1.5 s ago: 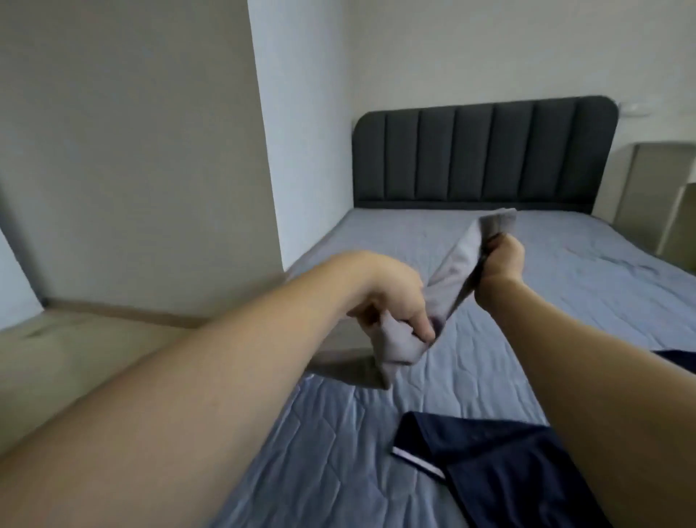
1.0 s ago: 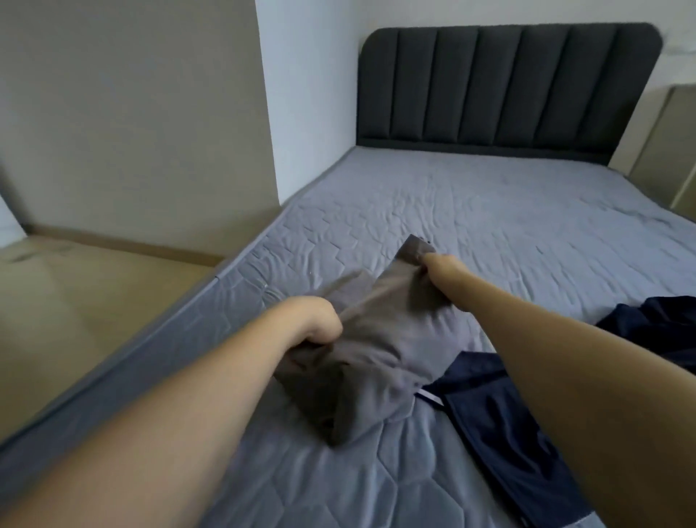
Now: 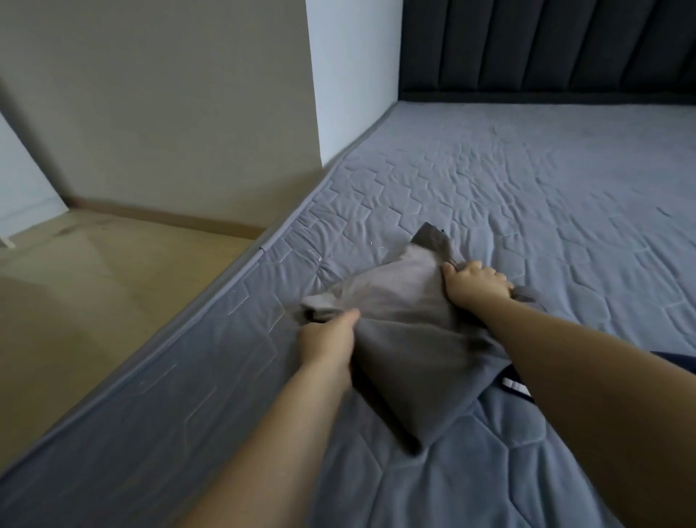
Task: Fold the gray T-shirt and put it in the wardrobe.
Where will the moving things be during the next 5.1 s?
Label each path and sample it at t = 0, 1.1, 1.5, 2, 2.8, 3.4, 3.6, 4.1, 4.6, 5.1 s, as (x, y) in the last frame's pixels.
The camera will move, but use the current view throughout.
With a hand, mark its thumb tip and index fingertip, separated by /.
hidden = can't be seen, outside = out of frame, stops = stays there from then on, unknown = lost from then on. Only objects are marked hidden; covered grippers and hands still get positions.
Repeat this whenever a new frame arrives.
gray T-shirt: (413, 337) (405, 280) hidden hidden hidden hidden outside outside outside outside
left hand: (360, 308)/(343, 318) (296, 240)/(295, 268) unknown
right hand: (448, 262)/(476, 271) (431, 186)/(440, 187) outside unknown

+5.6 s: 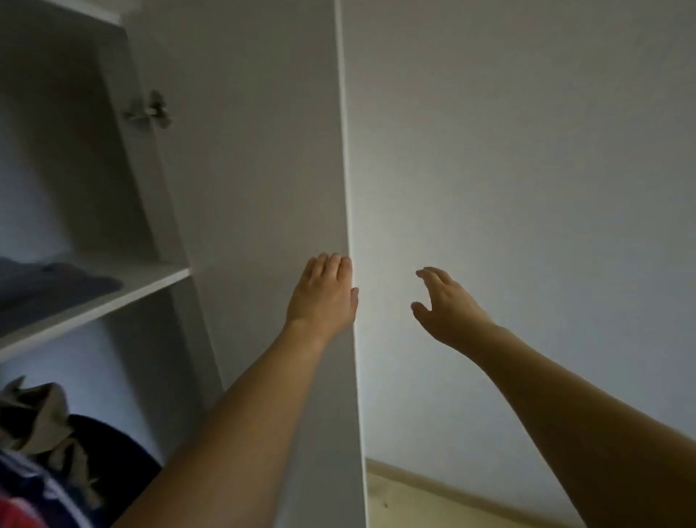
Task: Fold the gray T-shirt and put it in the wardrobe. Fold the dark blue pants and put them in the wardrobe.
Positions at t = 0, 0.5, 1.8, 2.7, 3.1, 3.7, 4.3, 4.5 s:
left hand: (355, 286)/(344, 257) outside unknown
right hand: (413, 300)/(419, 269) outside unknown

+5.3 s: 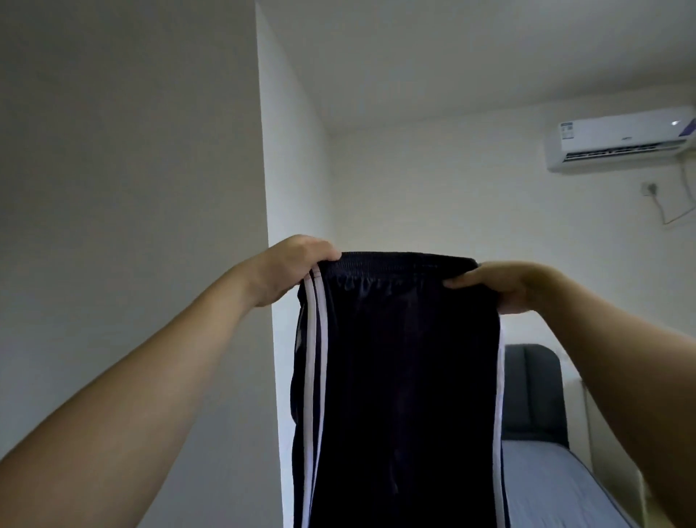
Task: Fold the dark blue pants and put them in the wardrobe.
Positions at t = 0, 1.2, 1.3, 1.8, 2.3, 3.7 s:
dark blue pants with white stripes: (402, 397) (347, 350) (353, 358) (302, 412) (318, 425) outside
left hand: (340, 254)/(326, 267) (335, 232)/(325, 220) (327, 271)/(325, 262) (267, 277)/(256, 282) (318, 268)/(316, 262) outside
right hand: (445, 289)/(441, 294) (359, 241)/(346, 238) (360, 243)/(353, 244) (304, 266)/(316, 267) (357, 295)/(365, 294) outside

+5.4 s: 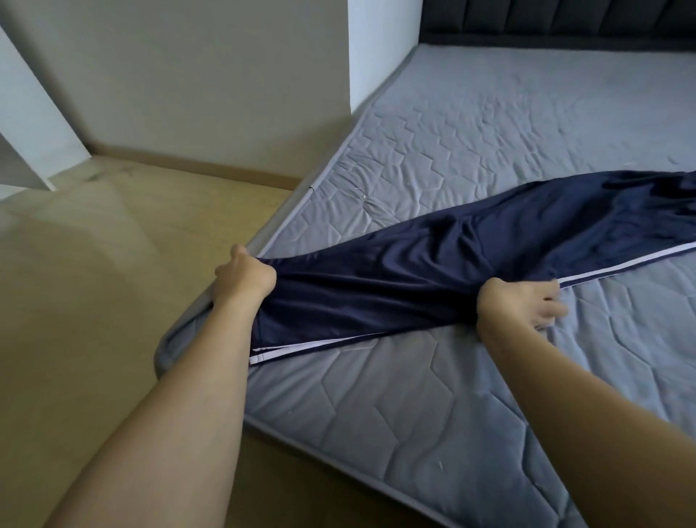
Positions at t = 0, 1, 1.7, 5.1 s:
dark blue pants with white stripes: (468, 261) (635, 201) (625, 222) (562, 248)
left hand: (251, 276)/(243, 264) (580, 84)/(600, 71) (556, 199)/(511, 211) (425, 287)/(427, 291)
right hand: (504, 295)/(550, 290) (600, 194)/(599, 195) (683, 227)/(685, 240) unknown

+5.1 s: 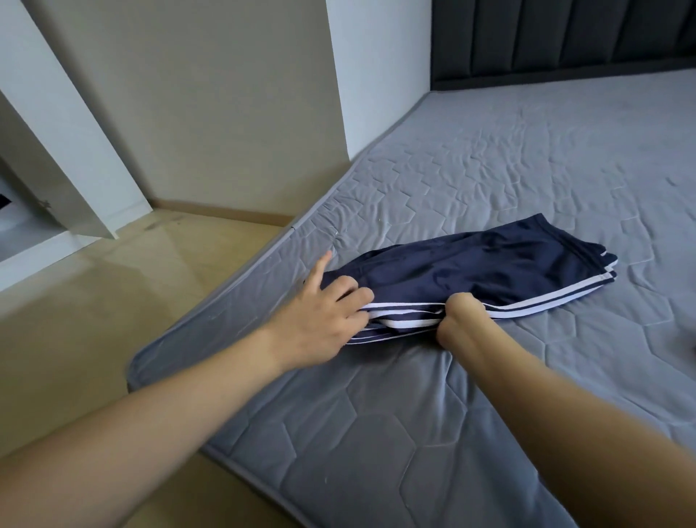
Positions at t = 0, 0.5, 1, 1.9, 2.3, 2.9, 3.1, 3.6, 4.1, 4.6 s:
dark blue pants with white stripes: (468, 274) (450, 284) (444, 291) (464, 256) (530, 261) (481, 213) outside hidden hidden outside
left hand: (339, 312)/(345, 316) (337, 341)/(364, 349) (344, 366)/(339, 370) (354, 225)/(359, 224) (530, 193)/(521, 194) (465, 161)/(449, 189) outside/(332, 21) unknown

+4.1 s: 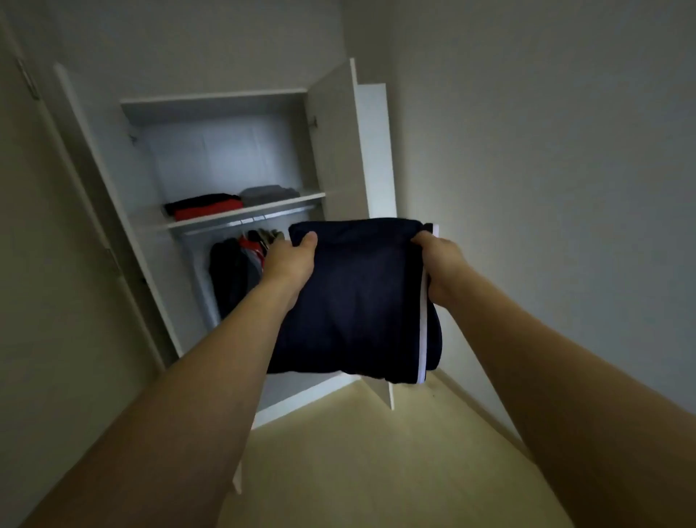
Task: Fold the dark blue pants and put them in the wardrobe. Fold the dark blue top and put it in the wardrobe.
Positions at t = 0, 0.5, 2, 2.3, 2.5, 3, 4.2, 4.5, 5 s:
dark blue pants with white stripes: (359, 299) (274, 221) (197, 199) (198, 202) (199, 192) (197, 185) hidden hidden hidden
left hand: (312, 230)/(306, 243) (247, 200)/(246, 211) (174, 188)/(170, 188) (177, 199)/(173, 202) (182, 188)/(176, 188) (257, 171)/(257, 166) (444, 184)/(458, 173) (584, 222)/(604, 206) outside
right hand: (410, 243)/(404, 248) (306, 205)/(300, 206) unknown

